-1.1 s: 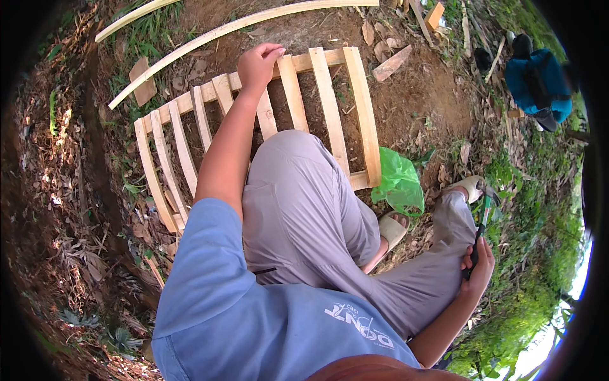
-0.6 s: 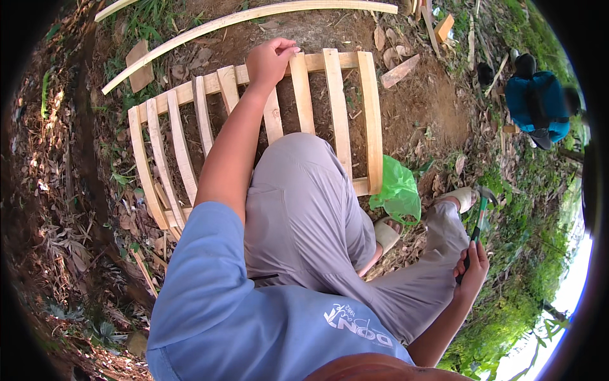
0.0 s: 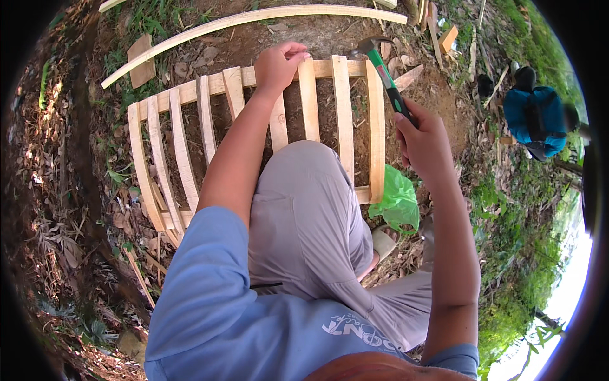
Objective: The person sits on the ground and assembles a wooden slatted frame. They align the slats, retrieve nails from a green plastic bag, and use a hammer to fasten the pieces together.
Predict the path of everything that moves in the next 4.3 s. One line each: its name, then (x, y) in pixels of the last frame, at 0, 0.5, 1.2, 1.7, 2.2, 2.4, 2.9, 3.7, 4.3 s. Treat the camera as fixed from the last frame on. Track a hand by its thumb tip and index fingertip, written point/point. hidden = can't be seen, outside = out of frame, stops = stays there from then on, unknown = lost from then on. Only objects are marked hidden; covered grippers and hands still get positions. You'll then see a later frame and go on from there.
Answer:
claw hammer with green and black handle: (386, 79) (344, 66) (329, 45) (333, 46) (339, 48) (336, 46) (333, 36) (336, 63) (370, 52)
left hand: (306, 55)/(301, 50) (308, 57)/(303, 52) (309, 56)/(288, 39) (309, 58)/(288, 42) (309, 59)/(289, 43) (308, 58)/(289, 43) (308, 58)/(288, 44) (308, 60)/(287, 46) (318, 76)/(303, 57)
right hand: (396, 116)/(391, 107) (361, 100)/(364, 102) (351, 70)/(350, 70) (355, 79)/(356, 80) (358, 81)/(359, 83) (357, 79)/(357, 82) (356, 81)/(353, 72) (353, 87)/(354, 78) (381, 96)/(383, 79)

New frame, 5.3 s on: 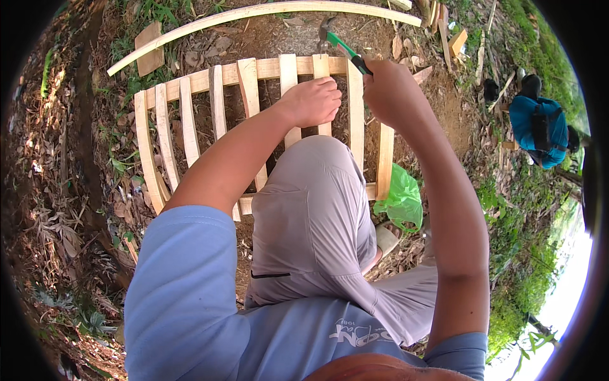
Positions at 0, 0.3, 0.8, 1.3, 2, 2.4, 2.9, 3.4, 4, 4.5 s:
claw hammer with green and black handle: (350, 53) (347, 59) (342, 39) (362, 22) (370, 22) (376, 28) (348, 68) (361, 49) (375, 50) (347, 82)
right hand: (369, 72)/(370, 66) (369, 72)/(369, 68) (366, 66)/(366, 59) (373, 57)/(373, 54) (380, 65)/(379, 50) (375, 74)/(377, 58) (367, 97)/(367, 78) (376, 86)/(375, 64) (370, 98)/(375, 73) (364, 115)/(367, 89)

